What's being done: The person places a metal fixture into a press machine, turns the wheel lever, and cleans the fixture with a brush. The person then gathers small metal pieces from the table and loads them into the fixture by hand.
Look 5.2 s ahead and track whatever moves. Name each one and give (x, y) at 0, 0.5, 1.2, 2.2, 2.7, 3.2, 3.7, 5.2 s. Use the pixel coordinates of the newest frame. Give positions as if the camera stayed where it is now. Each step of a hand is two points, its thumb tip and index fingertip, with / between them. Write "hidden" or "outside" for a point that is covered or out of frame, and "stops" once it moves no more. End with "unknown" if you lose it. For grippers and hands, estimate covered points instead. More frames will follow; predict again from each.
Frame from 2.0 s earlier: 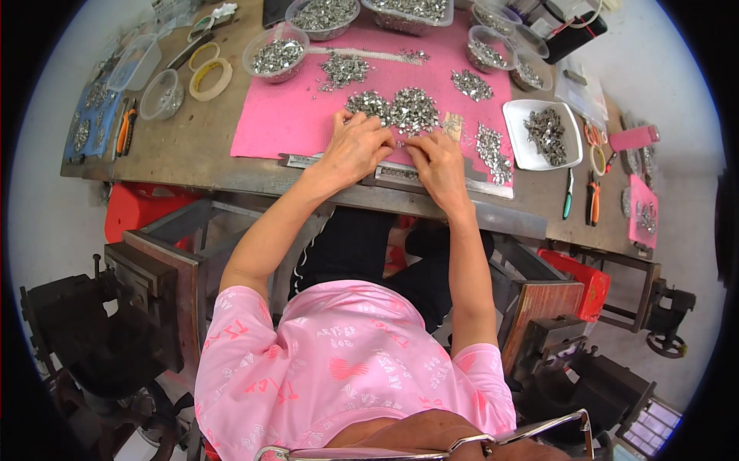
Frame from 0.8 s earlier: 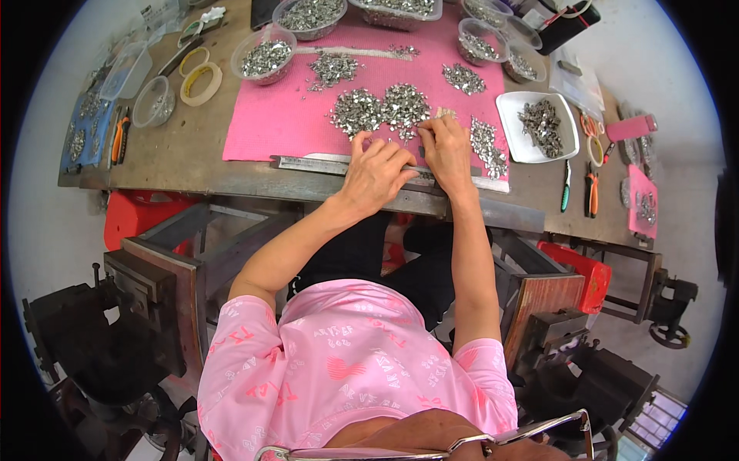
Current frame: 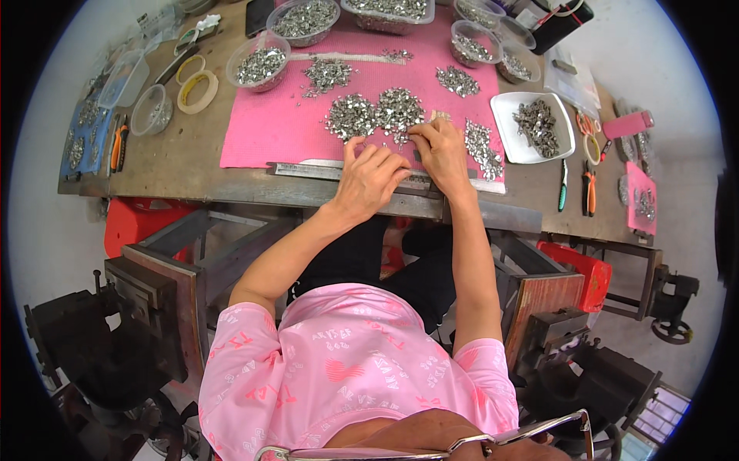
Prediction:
long shiny metal strip: (309, 171) (309, 171) (310, 171) (349, 203) (412, 173) (412, 190) (389, 184) (389, 184)
left hand: (405, 173)/(402, 166) (393, 170)/(390, 166) (305, 179)/(293, 156) (358, 214)/(368, 186) (416, 198)/(425, 177) (405, 201)/(417, 183) (390, 72)/(392, 67) (489, 15)/(476, 9)
right hand: (414, 136)/(414, 132) (423, 141)/(425, 138) (431, 177)/(431, 175) (424, 175)/(424, 171) (455, 178)/(460, 165) (447, 200)/(442, 199) (444, 86)/(444, 82) (455, 107)/(459, 96)

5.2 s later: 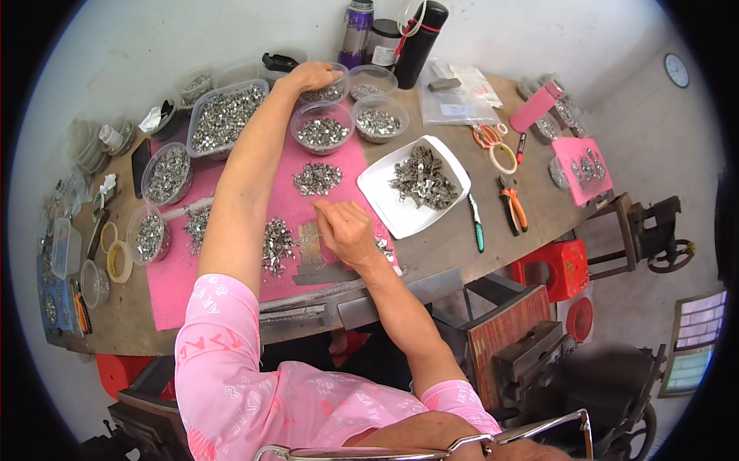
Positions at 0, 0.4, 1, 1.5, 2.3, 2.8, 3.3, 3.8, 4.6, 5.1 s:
handful of small metal pieces: (322, 88) (323, 85) (300, 59) (267, 186) (247, 195) stops
left hand: (342, 75)/(332, 72) (339, 77)/(330, 78) (311, 49)/(298, 63) (285, 174)/(274, 174) (272, 147)/(266, 159) (230, 189)/(229, 184) (234, 200)/(232, 200) (289, 278)/(287, 275) (297, 303)/(294, 298) (305, 306)/(302, 302)
right hand: (321, 211)/(318, 201) (321, 211)/(320, 200) (330, 209)/(324, 197) (331, 199)/(326, 192) (288, 185)/(289, 181) (286, 182)/(289, 178) (312, 241)/(313, 237) (323, 274)/(323, 270) (317, 304)/(316, 302) (329, 295)/(324, 290)

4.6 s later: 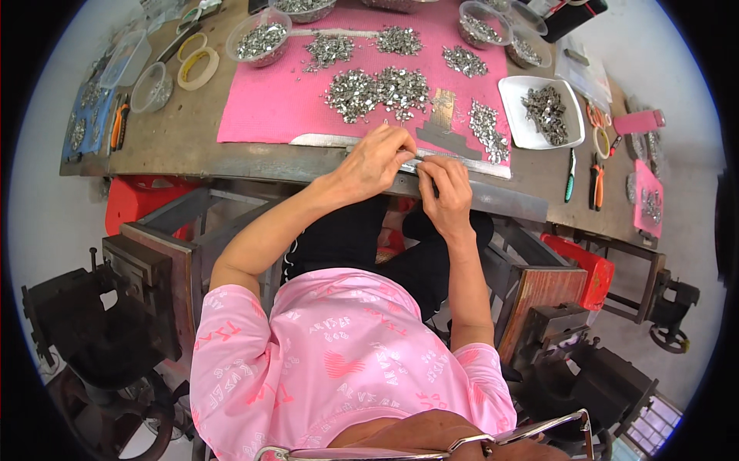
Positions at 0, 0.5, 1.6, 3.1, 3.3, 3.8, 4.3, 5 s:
left hand: (406, 157)/(407, 150) (410, 165)/(412, 158) (369, 37)/(365, 36) (405, 157)/(406, 153) (408, 163)/(407, 158) (409, 164)/(412, 158) (429, 118)/(431, 113) (435, 122)/(435, 115)
right hand: (425, 168)/(427, 164) (439, 165)/(436, 158) (440, 166)/(439, 160) (441, 155)/(444, 153) (449, 150)/(454, 147) (454, 145)/(456, 141) (443, 119)/(445, 116) (429, 163)/(431, 163)

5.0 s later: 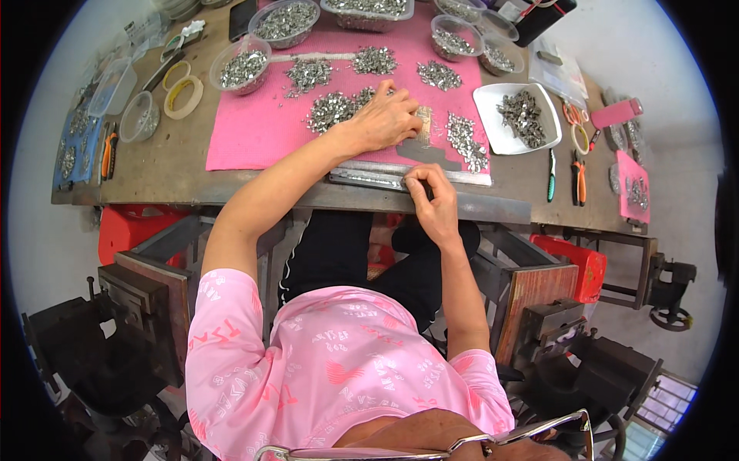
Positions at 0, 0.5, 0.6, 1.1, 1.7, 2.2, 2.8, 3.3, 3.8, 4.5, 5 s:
left hand: (413, 138)/(413, 130) (419, 132)/(419, 125) (416, 128)/(415, 122) (392, 179)/(387, 174) (393, 180)/(389, 176) (390, 178)/(387, 174) (392, 181)/(389, 178) (390, 181)/(388, 177) (390, 187)/(391, 182) (394, 193)/(394, 188) (394, 188)/(392, 180)
right hand: (410, 179)/(412, 178) (403, 185)/(407, 182) (401, 186)/(403, 181) (422, 182)/(419, 174) (448, 168)/(447, 160) (492, 102)/(491, 96) (495, 112)/(493, 106) (495, 120)/(494, 115) (495, 110)/(494, 105) (479, 49)/(476, 46) (450, 83)/(454, 82)

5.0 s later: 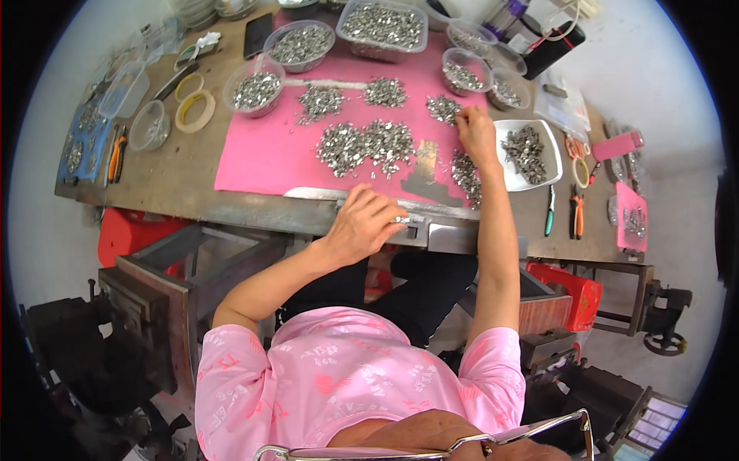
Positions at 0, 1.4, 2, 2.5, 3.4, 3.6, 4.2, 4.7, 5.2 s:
thin dark metal strip: hidden hidden hidden hidden hidden hidden (424, 189) (422, 187) (376, 218)
left hand: (396, 223)/(395, 214) (388, 214)/(388, 209) (389, 216)/(390, 212) (355, 174)/(356, 169) (352, 187)/(352, 183) (351, 201)/(350, 197) (353, 211)/(353, 205) (357, 217)/(357, 204) (358, 217)/(358, 202)
right hand: (457, 117)/(460, 116) (426, 199)/(432, 197) (431, 198)/(435, 195) (432, 198)/(431, 193) (417, 219)/(420, 215) (416, 221)/(420, 216) (434, 201)/(436, 198) (429, 181)/(434, 181) (414, 215)/(417, 215)

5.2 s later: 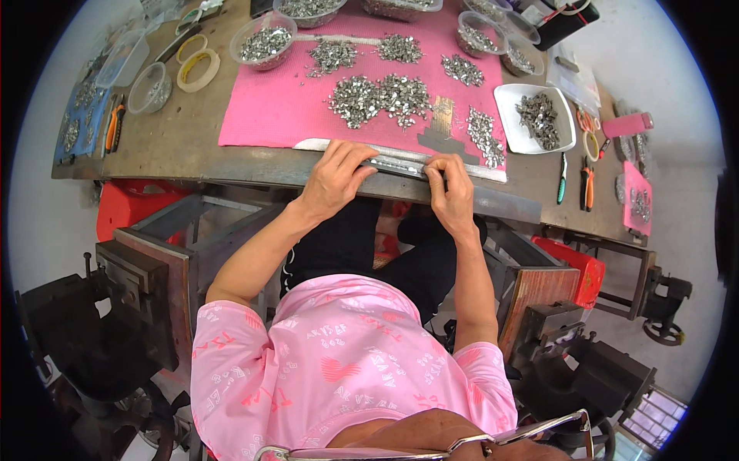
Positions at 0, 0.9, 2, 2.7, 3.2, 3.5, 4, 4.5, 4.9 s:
thin dark metal strip: (395, 165) (362, 161) (362, 161) (362, 161) (362, 161) (362, 161) (362, 161) (362, 161) hidden
left hand: (371, 170)/(372, 153) (350, 134)/(351, 124) (346, 72)/(346, 68) (370, 130)/(379, 125) (370, 128)/(374, 121) (371, 139)/(371, 133) (373, 152)/(373, 146) (376, 162)/(374, 156) (376, 161)/(374, 156)
right hand: (429, 169)/(433, 170) (431, 164)/(431, 156) (406, 144)/(410, 142) (390, 162)/(393, 159) (394, 149)/(393, 145) (389, 135)/(393, 131) (404, 144)/(406, 142) (401, 161)/(403, 157) (393, 164)/(398, 161)

